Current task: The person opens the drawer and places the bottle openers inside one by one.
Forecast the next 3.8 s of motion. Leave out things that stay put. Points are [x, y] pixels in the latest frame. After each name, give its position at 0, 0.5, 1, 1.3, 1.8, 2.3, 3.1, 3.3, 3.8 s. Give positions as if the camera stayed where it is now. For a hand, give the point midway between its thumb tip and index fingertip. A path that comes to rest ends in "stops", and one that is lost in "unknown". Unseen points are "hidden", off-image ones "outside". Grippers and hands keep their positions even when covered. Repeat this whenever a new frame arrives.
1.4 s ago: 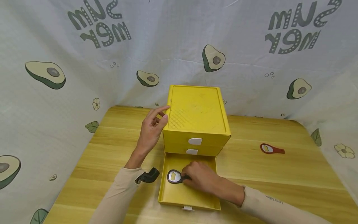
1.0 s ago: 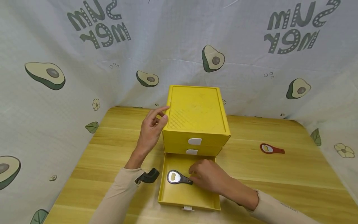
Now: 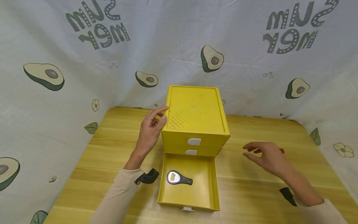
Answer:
red bottle opener: [269, 148] [268, 148] [270, 149] [270, 149] [268, 151] [253, 149] [222, 166] [212, 168] [196, 167]
right hand: [252, 153] [270, 146] [283, 151] [284, 153] [280, 157] [266, 157] [236, 173] [226, 175] [207, 174]

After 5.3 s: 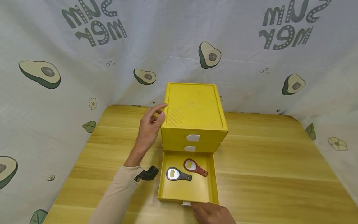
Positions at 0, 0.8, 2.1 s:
black bottle opener: [177, 175] [177, 166] hidden
red bottle opener: [194, 167] [194, 160] hidden
yellow drawer with white handle: [188, 180] [187, 170] [188, 156]
right hand: [197, 214] [196, 200] [198, 164]

